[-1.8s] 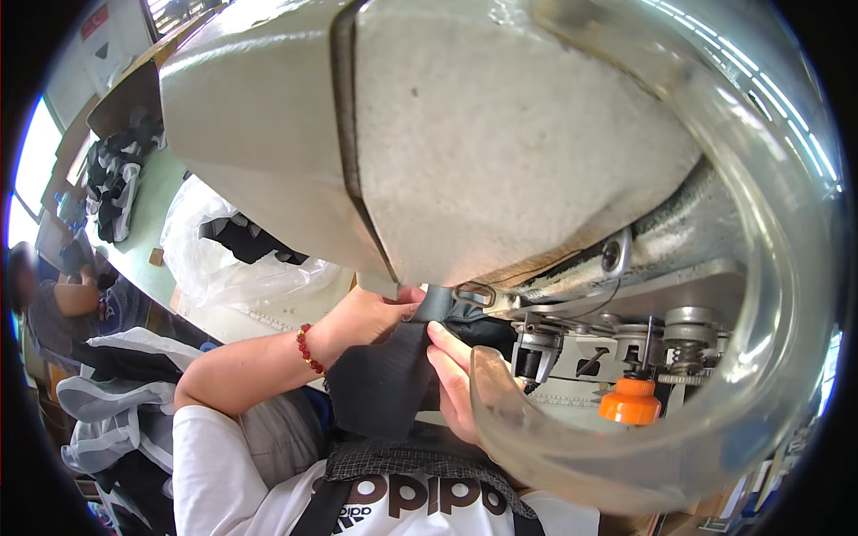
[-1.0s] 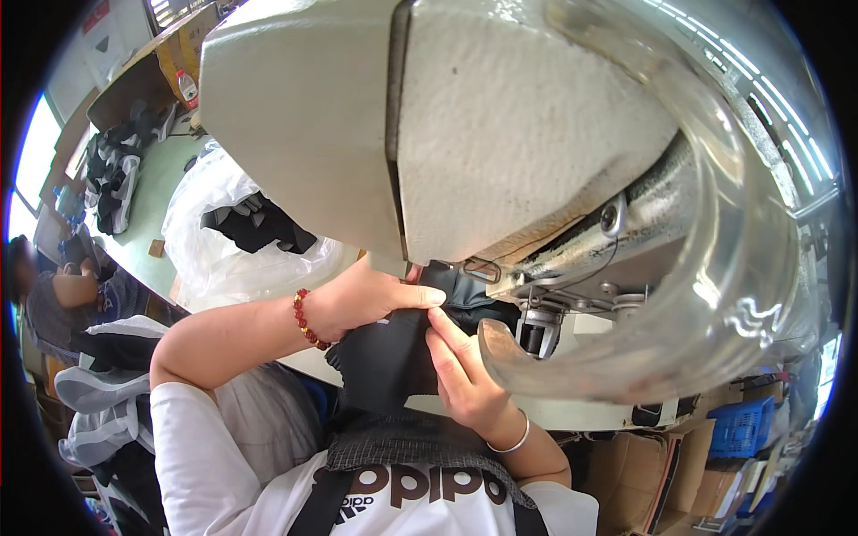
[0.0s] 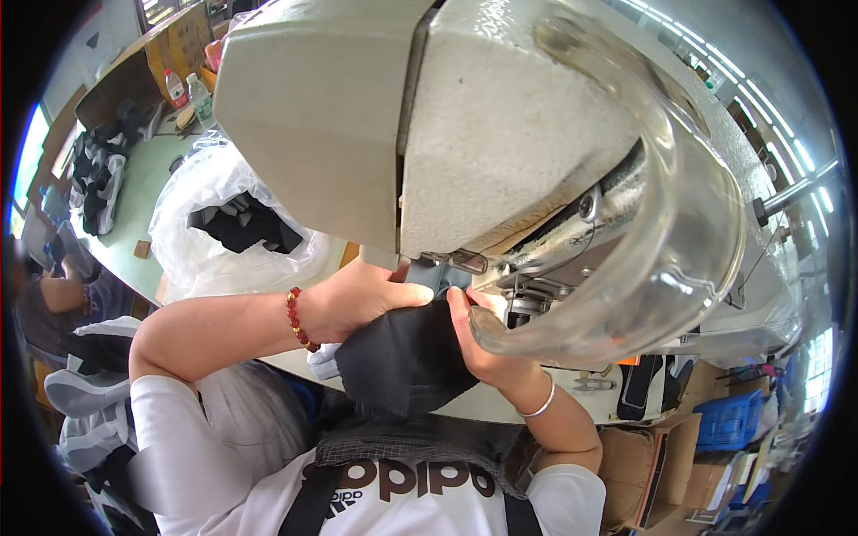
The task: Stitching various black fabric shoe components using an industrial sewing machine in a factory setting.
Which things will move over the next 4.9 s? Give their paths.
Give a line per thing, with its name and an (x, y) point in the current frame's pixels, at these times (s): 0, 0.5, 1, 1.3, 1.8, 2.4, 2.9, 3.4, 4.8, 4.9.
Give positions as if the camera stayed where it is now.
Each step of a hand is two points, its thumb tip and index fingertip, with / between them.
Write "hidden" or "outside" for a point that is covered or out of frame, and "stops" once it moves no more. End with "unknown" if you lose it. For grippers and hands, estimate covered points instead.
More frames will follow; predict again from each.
black fabric shoe upper with grey trim: (408, 342) (408, 345) (414, 345) (417, 339) (416, 338) (413, 330) (423, 330) (429, 327) (423, 323) (418, 322)
left hand: (425, 301)/(431, 280) (425, 300)/(434, 273) (431, 288)/(438, 263) (436, 277)/(441, 249) (436, 272)/(441, 236) (427, 276)/(433, 246) (433, 270)/(439, 242) (431, 287)/(433, 249) (382, 299)/(410, 278) (381, 316)/(422, 296)
right hand: (458, 319)/(447, 296) (468, 319)/(454, 296) (478, 302)/(469, 286) (489, 292)/(475, 274) (495, 286)/(465, 274) (535, 259)/(479, 253) (524, 269)/(475, 257) (489, 292)/(468, 261) (467, 347)/(446, 316) (471, 345)/(447, 312)

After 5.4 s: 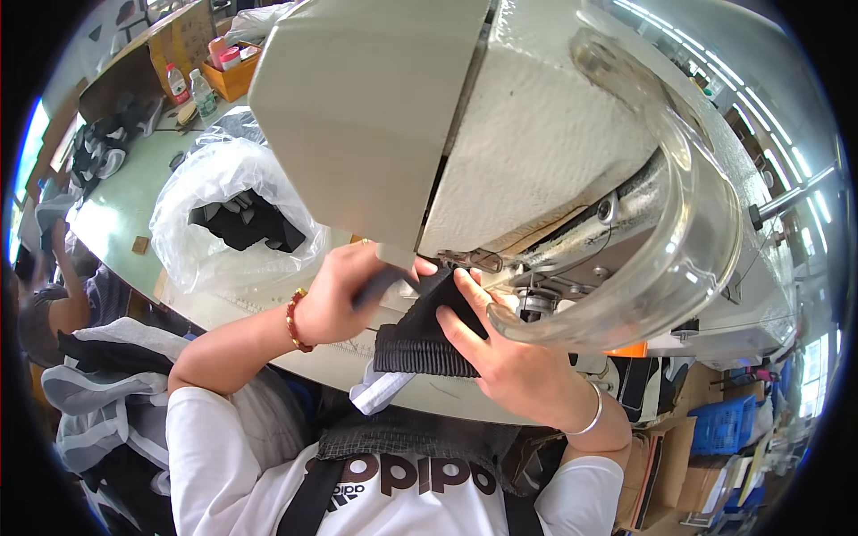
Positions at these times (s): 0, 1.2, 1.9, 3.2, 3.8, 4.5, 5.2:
left hand: (399, 291)/(420, 280) (399, 325)/(415, 304) (405, 315)/(418, 301) (407, 312)/(428, 288) (399, 269)/(405, 266) (386, 303)/(408, 282) (393, 304)/(408, 284)
right hand: (491, 359)/(449, 315) (512, 327)/(465, 296) (486, 326)/(468, 300) (474, 324)/(456, 305) (489, 315)/(468, 297) (473, 330)/(461, 311) (518, 308)/(486, 294)

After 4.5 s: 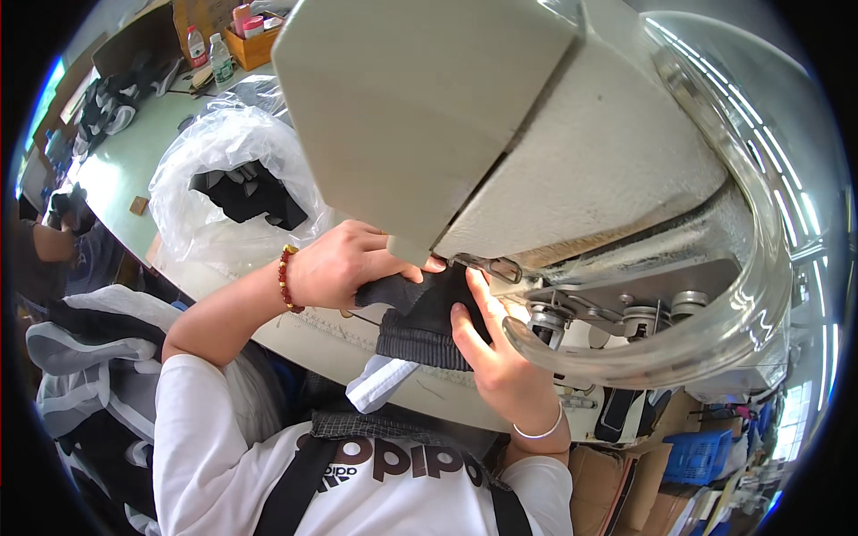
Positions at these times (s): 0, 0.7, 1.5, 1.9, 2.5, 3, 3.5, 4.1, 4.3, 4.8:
black fabric shoe upper with grey trim: (426, 315) (433, 313) (442, 313) (452, 312) (453, 317) (449, 309) (455, 312) (458, 308) (453, 314) (449, 304)
left hand: (382, 296)/(408, 278) (390, 298)/(409, 280) (403, 312)/(431, 288) (410, 297)/(434, 281) (410, 297)/(429, 287) (408, 294)/(427, 283) (412, 297)/(429, 288) (416, 298)/(435, 285) (419, 300)/(440, 286) (409, 282)/(428, 264)
right hand: (469, 334)/(460, 314) (515, 316)/(486, 298) (498, 340)/(490, 295) (769, 412)/(776, 398) (778, 363)/(772, 359) (787, 348)/(787, 351) (785, 352)/(782, 346) (637, 432)/(646, 421) (457, 406)/(471, 385) (463, 339)/(457, 310)

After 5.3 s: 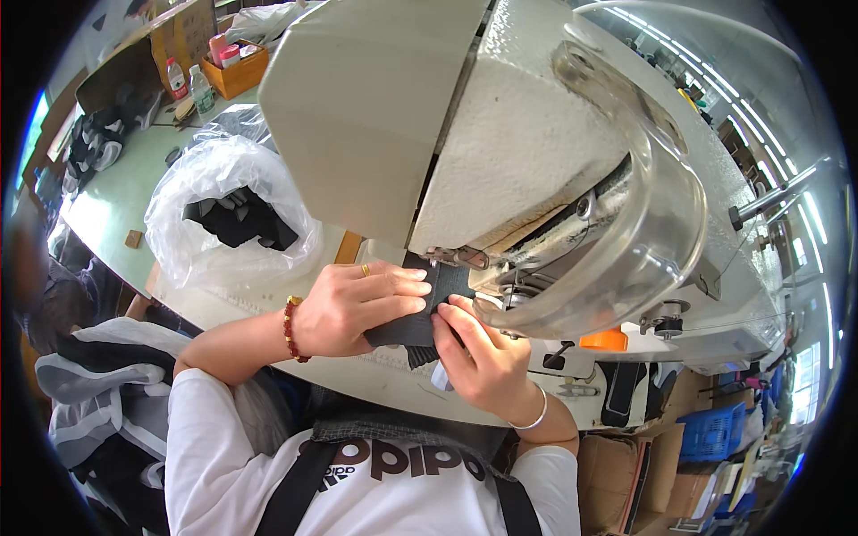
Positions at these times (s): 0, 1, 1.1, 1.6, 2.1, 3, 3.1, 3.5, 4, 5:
black fabric shoe upper with grey trim: (429, 311) (425, 302) (425, 299) (417, 297) (450, 292) (444, 294) (435, 291) (427, 296) stops
left hand: (396, 325)/(418, 300) (396, 305)/(422, 283) (398, 298)/(421, 279) (388, 321)/(411, 291) (421, 319)/(429, 297) (419, 332)/(433, 297) (409, 324)/(426, 294) (391, 317)/(408, 299) (387, 298)/(399, 287) (393, 310)/(411, 303)
right hand: (451, 336)/(446, 323) (454, 326)/(448, 315) (451, 330)/(445, 323) (448, 332)/(443, 325) (467, 316)/(458, 317) (472, 319)/(460, 314) (462, 323)/(449, 316) (451, 326)/(448, 323) (451, 329)/(450, 330) (441, 330)/(444, 330)

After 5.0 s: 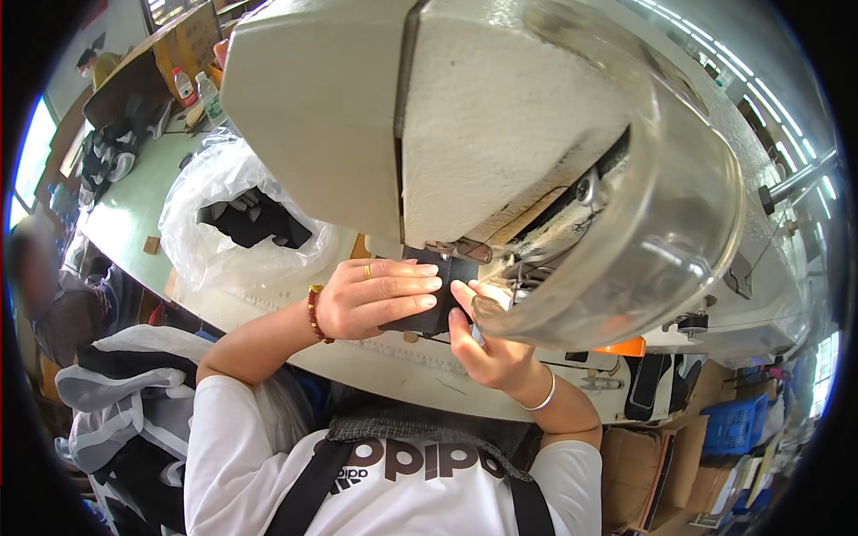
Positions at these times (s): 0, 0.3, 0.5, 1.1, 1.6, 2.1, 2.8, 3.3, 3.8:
black fabric shoe upper with grey trim: (440, 289) (439, 287) (441, 289) (446, 284) (449, 284) (448, 282) (449, 277) (449, 252) (451, 269)
left hand: (409, 305)/(427, 297) (405, 300)/(424, 291) (413, 307)/(429, 296) (421, 309)/(422, 305) (417, 309)/(421, 304) (420, 290)/(428, 286) (417, 289)/(432, 278) (428, 265)/(433, 246) (411, 281)/(428, 273)
right hand: (459, 324)/(462, 324) (459, 327)/(461, 324) (458, 325)/(461, 323) (461, 317)/(466, 321) (459, 320)/(463, 321) (464, 301)/(463, 299) (470, 295)/(461, 281) (473, 264)/(476, 248) (470, 298)/(461, 285)

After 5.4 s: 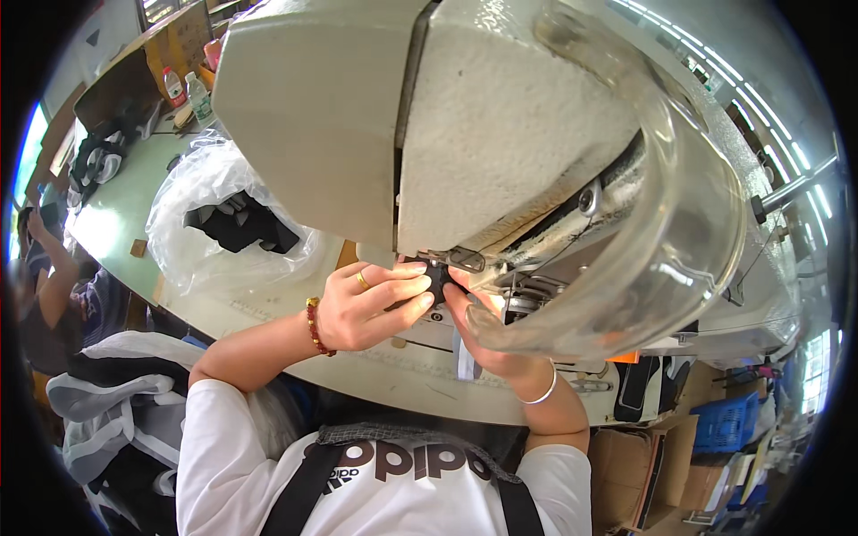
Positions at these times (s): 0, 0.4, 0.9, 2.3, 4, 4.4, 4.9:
left hand: (412, 306)/(423, 301) (419, 300)/(421, 300) (409, 288)/(417, 282) (403, 291)/(424, 281) (393, 280)/(413, 273) (403, 275)/(420, 268) (402, 277)/(420, 268)
right hand: (459, 308)/(456, 284) (461, 305)/(454, 289) (461, 298)/(454, 273) (491, 283)/(465, 275) (476, 302)/(471, 280) (483, 307)/(465, 288) (494, 305)/(465, 286)

